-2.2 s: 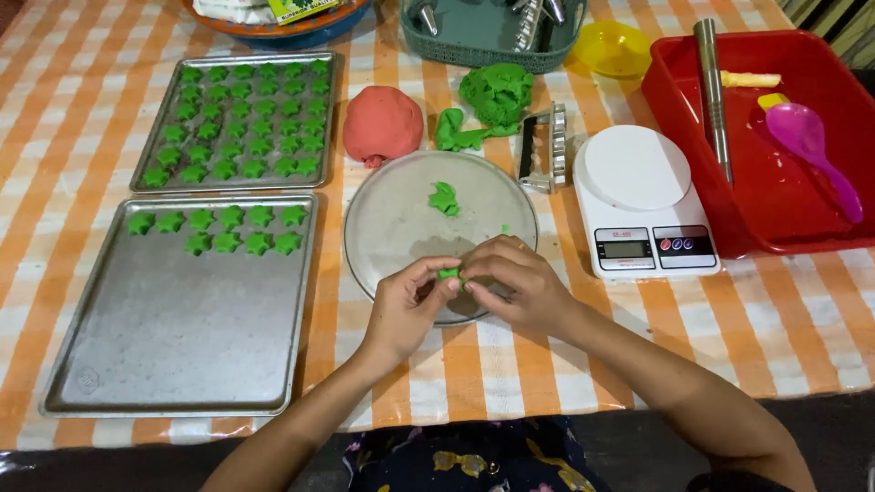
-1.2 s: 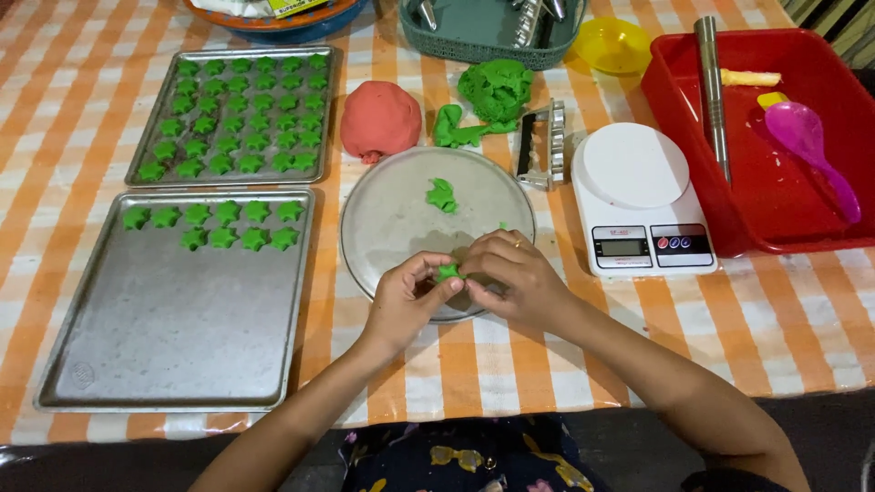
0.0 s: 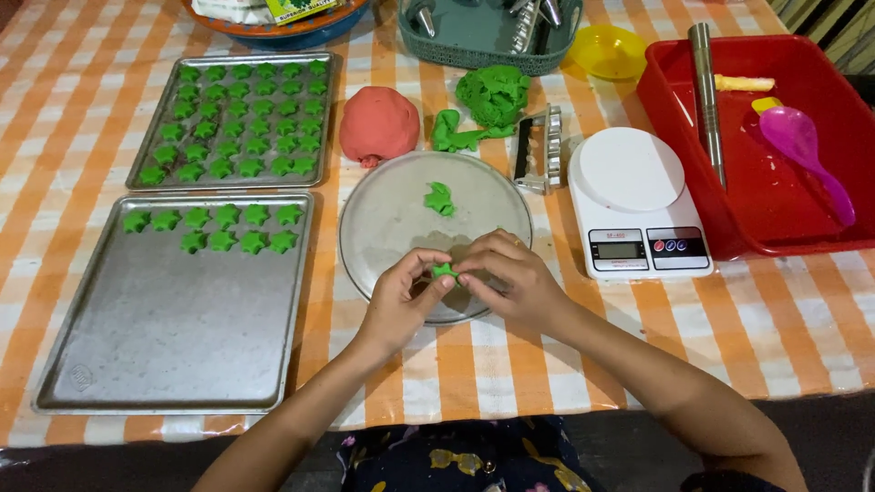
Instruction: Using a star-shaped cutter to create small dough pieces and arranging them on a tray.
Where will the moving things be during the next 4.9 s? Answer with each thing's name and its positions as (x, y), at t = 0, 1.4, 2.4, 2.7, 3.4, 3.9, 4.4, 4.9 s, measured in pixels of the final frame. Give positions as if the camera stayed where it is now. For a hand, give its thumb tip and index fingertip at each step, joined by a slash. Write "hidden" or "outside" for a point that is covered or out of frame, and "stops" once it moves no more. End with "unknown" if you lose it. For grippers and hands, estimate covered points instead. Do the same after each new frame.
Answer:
green dough star: (443, 271) (448, 270) (449, 271) (444, 272) hidden hidden (164, 246) (164, 246)
left hand: (451, 278)/(450, 256) (453, 279)/(452, 258) (454, 278)/(454, 258) (448, 278)/(447, 261) (156, 219)/(148, 214) (156, 235)/(151, 236) (432, 208)/(431, 199) (439, 194)/(438, 185)
right hand: (459, 275)/(452, 269) (462, 274)/(454, 263) (465, 273)/(456, 256) (474, 259)/(462, 247) (475, 263)/(462, 260) (475, 267)/(463, 263) (499, 252)/(485, 270) (498, 254)/(483, 271)

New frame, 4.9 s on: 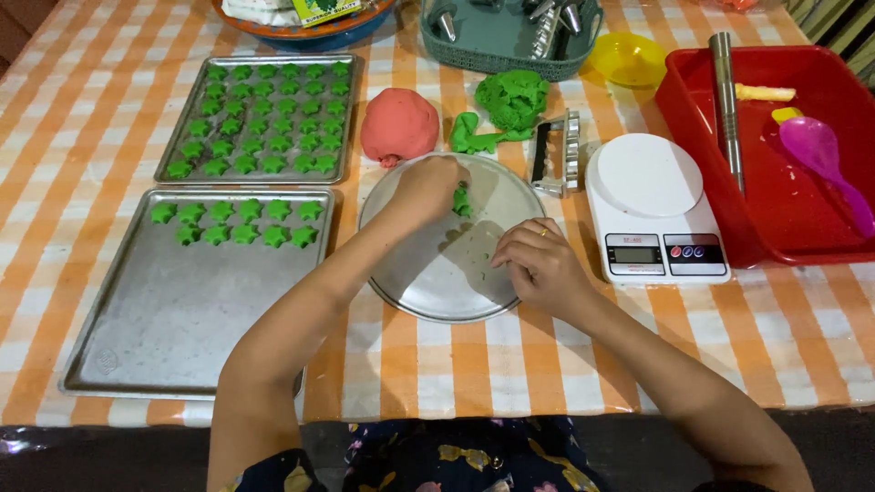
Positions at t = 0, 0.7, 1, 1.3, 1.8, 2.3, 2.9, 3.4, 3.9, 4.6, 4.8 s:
green dough star: (461, 204) (461, 204) (461, 204) (461, 204) (461, 204) (461, 204) (460, 197) (473, 227) (481, 243) (475, 250) (471, 238)
left hand: (452, 193)/(451, 184) (502, 215)/(514, 209) (463, 213)/(474, 213) (474, 204)/(476, 200) (499, 158)/(501, 153) (492, 160)/(487, 171) (457, 201)/(463, 186) (470, 233)/(479, 205) (483, 250)/(490, 224) (476, 252)/(491, 216) (470, 233)/(484, 214)
right hand: (509, 252)/(494, 267) (508, 227)/(519, 208) (514, 225)/(520, 215) (516, 218)/(522, 211) (520, 217)/(522, 196) (515, 225)/(507, 208) (509, 230)/(500, 217) (502, 234)/(501, 219) (490, 247)/(489, 241) stops

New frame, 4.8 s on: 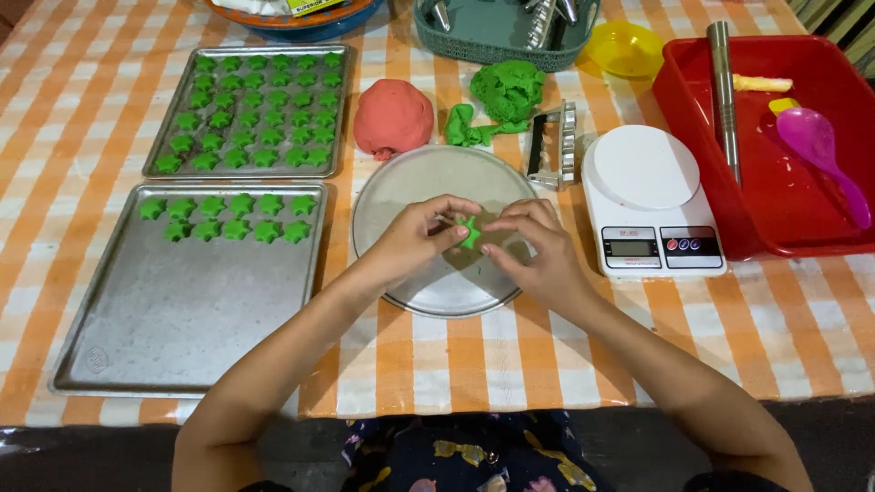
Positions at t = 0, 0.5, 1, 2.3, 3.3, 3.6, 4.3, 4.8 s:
green dough star: (469, 232) (467, 233) (472, 244) (474, 235) (284, 164) (143, 234) (148, 230) (141, 237)
left hand: (467, 228)/(481, 208) (468, 231)/(478, 210) (477, 245)/(484, 226) (474, 244)/(481, 220) (282, 174)/(281, 146) (134, 225)/(134, 222) (115, 239)/(134, 238) (329, 180)/(341, 161)
right hand: (485, 247)/(485, 230) (486, 245)/(486, 227) (482, 248)/(480, 242) (483, 250)/(487, 237) (487, 249)/(484, 245) (486, 247)/(483, 244) (526, 232)/(498, 223) (714, 120)/(723, 90)

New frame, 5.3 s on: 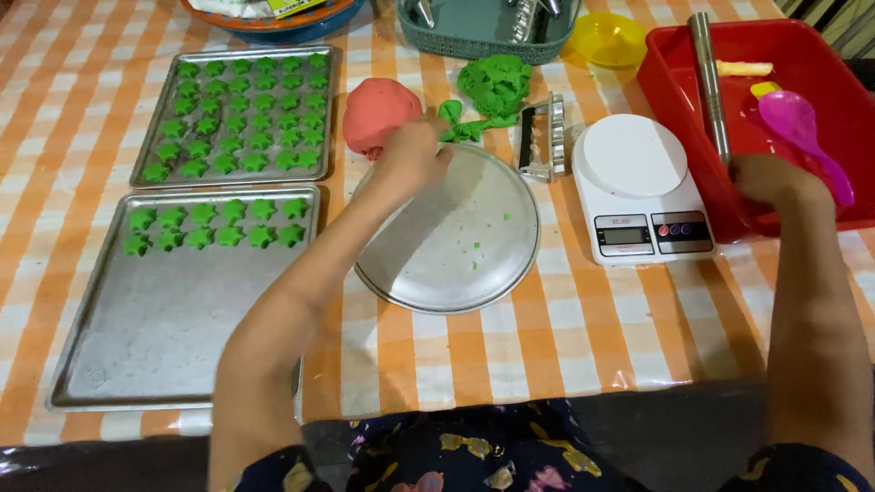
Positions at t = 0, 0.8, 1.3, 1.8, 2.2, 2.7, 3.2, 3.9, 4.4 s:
metal rolling pin: (711, 93) (721, 136) (731, 127) (731, 127) (723, 130) (680, 119) (680, 119) hidden hidden
white spatula: hidden hidden hidden hidden (683, 104) (752, 63) (546, 48) (516, 91) (493, 87)
left hand: (450, 148)/(448, 128) (462, 139)/(451, 124) (438, 136)/(453, 131) (439, 135)/(454, 130) (450, 122)/(455, 107) (521, 127)/(482, 55) (485, 91)/(488, 63) (493, 114)/(472, 90) (467, 99)/(472, 93)
right hand: (741, 177)/(727, 193) (760, 174)/(760, 188) (755, 201)/(734, 210) (726, 188)/(708, 194) (721, 151)/(729, 162) (760, 123)/(770, 90) (578, 102)/(569, 95) (566, 157)/(542, 103) (540, 145)/(512, 93)

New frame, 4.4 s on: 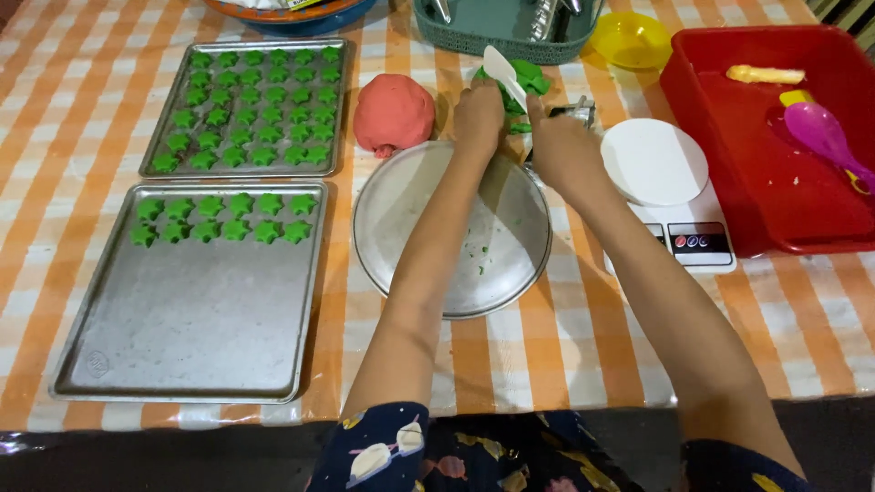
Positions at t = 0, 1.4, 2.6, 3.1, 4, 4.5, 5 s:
white spatula: (513, 87) (523, 103) (585, 73) (511, 140) (475, 134) (476, 132) (526, 117)
green dough chunk: hidden (485, 73) hidden (672, 156) stops
small green dough piece: hidden hidden hidden hidden (684, 107) (687, 148) hidden
left hand: (484, 99)/(489, 92) (481, 88)/(479, 52) (478, 146)/(478, 144) (473, 138)/(473, 128) (688, 119)/(699, 98) (650, 160)/(672, 152) (684, 34)/(710, 8)
right hand: (558, 149)/(532, 95) (541, 125)/(536, 100) (655, 141)/(606, 80) (545, 193)/(538, 190) (524, 197)/(512, 196) (540, 201)/(526, 199) (575, 186)/(559, 185)

